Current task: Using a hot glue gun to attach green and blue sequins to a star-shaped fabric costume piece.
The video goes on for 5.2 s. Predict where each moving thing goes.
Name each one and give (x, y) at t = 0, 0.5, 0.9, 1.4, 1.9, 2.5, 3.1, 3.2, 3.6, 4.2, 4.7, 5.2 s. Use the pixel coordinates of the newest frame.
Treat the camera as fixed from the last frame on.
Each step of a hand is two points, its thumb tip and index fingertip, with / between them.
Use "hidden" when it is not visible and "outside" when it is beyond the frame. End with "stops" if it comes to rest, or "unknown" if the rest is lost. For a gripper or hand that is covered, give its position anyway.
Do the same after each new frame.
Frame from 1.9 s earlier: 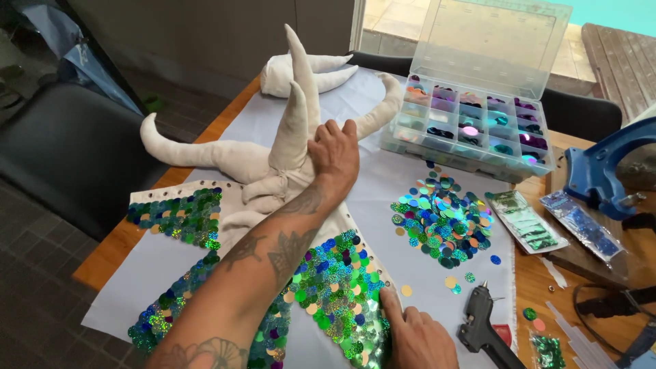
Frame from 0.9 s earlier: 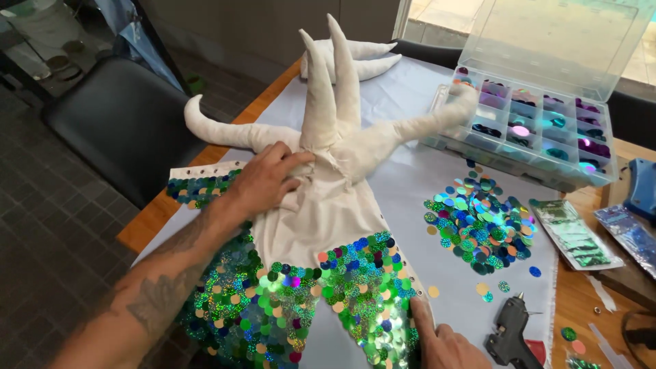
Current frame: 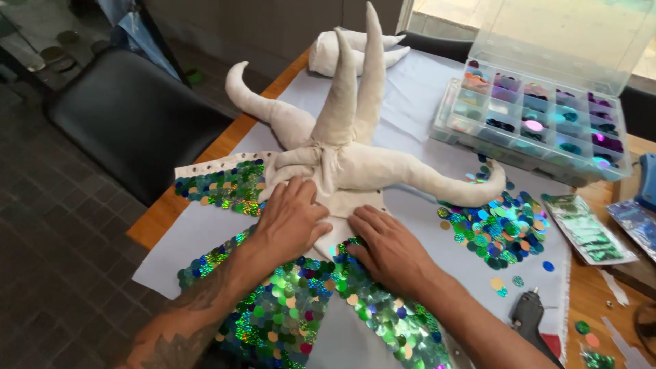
white horned fabric costume piece with sequins: (323, 205) (316, 212) (314, 210) (320, 215) (321, 216) (317, 218) (306, 214) (306, 214) (306, 214) (306, 214) (319, 204) (323, 201)
black hot glue gun: (529, 323) (529, 323) (529, 323) (529, 323) (529, 323) (529, 323) (529, 323) (529, 323) (529, 323) (584, 338) (590, 342) (590, 346)
left hand: (330, 230)/(326, 215) (286, 226)/(270, 224) (275, 228)/(261, 228) (283, 251)/(269, 249) (273, 246)/(265, 249) (295, 298)/(301, 264) (331, 289)/(335, 262) (362, 290)/(364, 271) (447, 287)/(448, 267) (525, 274)/(503, 197) (469, 196)/(472, 167) (466, 146)/(486, 115)
right hand: (354, 250)/(355, 218) (346, 255)/(358, 212) (350, 256)/(360, 211) (309, 306)/(313, 258) (302, 314)/(319, 261) (307, 303)/(319, 272) (462, 338)/(473, 296) (521, 359)/(539, 313) outside/(559, 307) (574, 354)/(604, 312) (573, 348)/(607, 319) (573, 350)/(605, 322)

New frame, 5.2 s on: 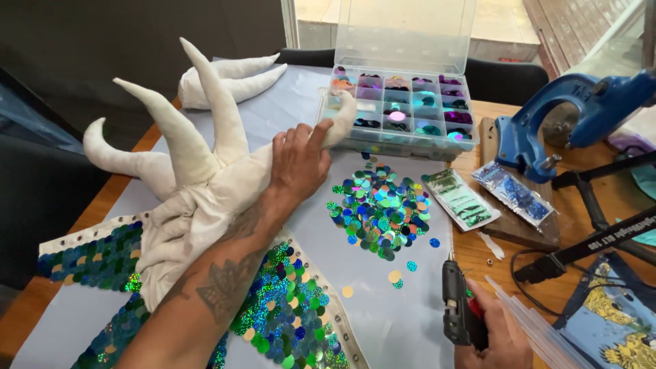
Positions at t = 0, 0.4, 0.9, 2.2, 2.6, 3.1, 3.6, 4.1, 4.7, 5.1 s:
black hot glue gun: (460, 309) (451, 305) (455, 309) (451, 309) (450, 313) (463, 317) (525, 322) (548, 324) (544, 326) (564, 326)
left hand: (325, 150)/(328, 119) (302, 122)/(302, 102) (299, 140)/(297, 121) (385, 187)/(385, 178) (359, 259)/(361, 249) (337, 307)/(346, 293) (357, 252)/(355, 245) (392, 274)/(394, 270) (385, 269)/(402, 253) outside/(488, 333)
right hand: (456, 314)/(472, 280) (457, 318)/(467, 279) (454, 319)/(468, 282) (456, 329)/(464, 283) (453, 327)/(462, 284) (461, 324)/(477, 289) (508, 323)/(541, 298) (527, 327)/(567, 305) (527, 329)/(567, 308) (539, 331)/(585, 313)

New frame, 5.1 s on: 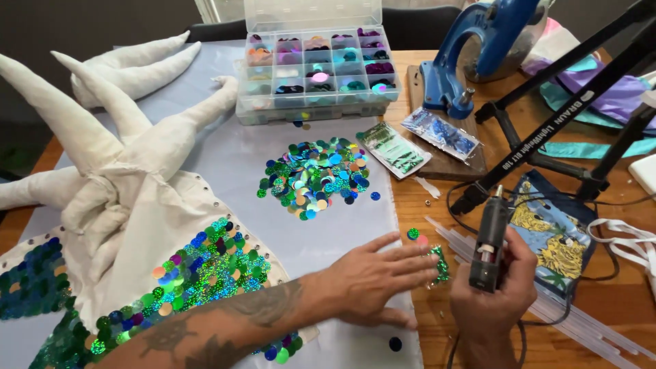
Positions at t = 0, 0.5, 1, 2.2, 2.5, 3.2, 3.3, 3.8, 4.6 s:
black hot glue gun: (489, 246) (484, 253) (479, 251) (460, 253) (460, 254) (459, 256) (457, 256) (459, 256) (476, 247)
left hand: (411, 321)/(431, 270) (342, 198)/(328, 146) (322, 156)/(318, 151) (327, 160)/(316, 155) (318, 149)/(311, 150) (306, 197)/(307, 176) (307, 183)/(307, 171) (329, 206)/(337, 180) (311, 174)/(313, 168)
right hand: (473, 256)/(506, 230) (470, 263)/(503, 232) (464, 261)/(492, 235) (452, 254)/(475, 236) (450, 255)/(474, 237) (454, 260)/(473, 240) (453, 259)/(472, 241) (454, 258)/(472, 239) (476, 252)/(491, 226)

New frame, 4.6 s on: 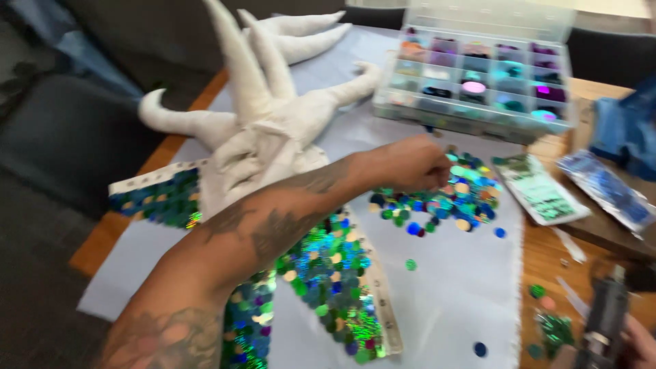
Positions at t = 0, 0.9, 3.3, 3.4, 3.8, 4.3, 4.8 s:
black hot glue gun: (605, 323) (578, 304) hidden (416, 244) (305, 233) (294, 227) (295, 223)
dark green round sequin: hidden (339, 192) hidden hidden (235, 246) (233, 240) (237, 239)
left hand: (438, 181)/(442, 176) (334, 191)/(347, 178) (239, 241)/(237, 235) (248, 250)/(244, 245) (242, 247)/(241, 241) (240, 242)/(238, 239) (231, 244)/(236, 240)
right hand: (603, 328)/(636, 306) (599, 287)/(613, 259) unknown

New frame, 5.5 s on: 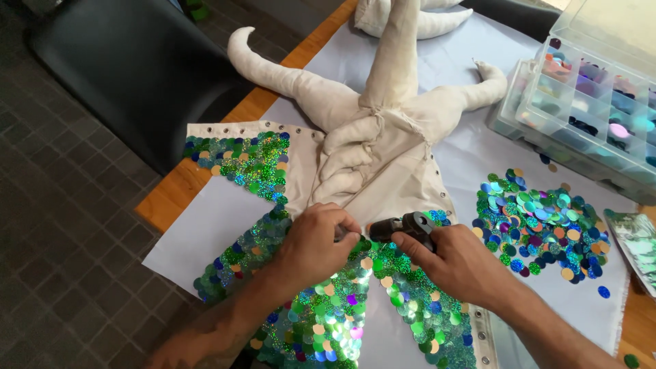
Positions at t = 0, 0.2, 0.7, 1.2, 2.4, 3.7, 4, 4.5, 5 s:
black hot glue gun: (406, 229) (407, 229) (419, 227) (408, 236) (458, 247) (559, 271) (570, 268) outside outside
dark green round sequin: (345, 232) (361, 233) (359, 232) (358, 233) (356, 236) (367, 243) (366, 242) hidden hidden
left hand: (355, 236)/(352, 233) (356, 232)/(356, 226) (355, 234)/(353, 227) (354, 232)/(351, 229) (357, 235)/(349, 236) (349, 260)/(365, 242) (348, 259)/(369, 240) (349, 260)/(370, 239) (482, 254)/(495, 247)
right hand: (398, 241)/(431, 269) (400, 240)/(430, 269) (411, 236)/(422, 275) (398, 247)/(421, 273) (455, 257)/(441, 286) (567, 280)/(528, 262) (584, 280)/(542, 263) outside/(624, 264) outside

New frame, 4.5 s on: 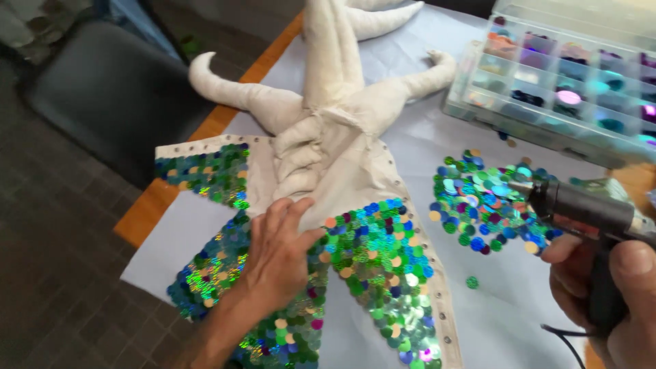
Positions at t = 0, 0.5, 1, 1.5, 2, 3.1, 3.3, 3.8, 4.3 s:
black hot glue gun: (594, 217) outside (625, 231) (372, 225) (349, 218) (371, 220) (378, 230) (411, 233) (444, 245)
dark blue round sequin: hidden hidden (452, 220) (305, 239) (301, 231) (304, 228) (306, 228) (304, 230) hidden
left hand: (307, 251)/(325, 229) (444, 232)/(457, 224) (439, 216)/(440, 212) (302, 236)/(302, 229) (296, 236)/(296, 229) (301, 236)/(297, 231) (303, 237)/(300, 232) (284, 234)/(300, 229) (288, 246)/(308, 233)
right hand: (634, 246)/(571, 223) outside/(601, 242) (634, 249)/(570, 237) (363, 235)/(386, 264) (339, 228)/(375, 256) (359, 229)/(376, 264) (368, 236)/(382, 272) (405, 240)/(407, 273) (441, 254)/(437, 284)

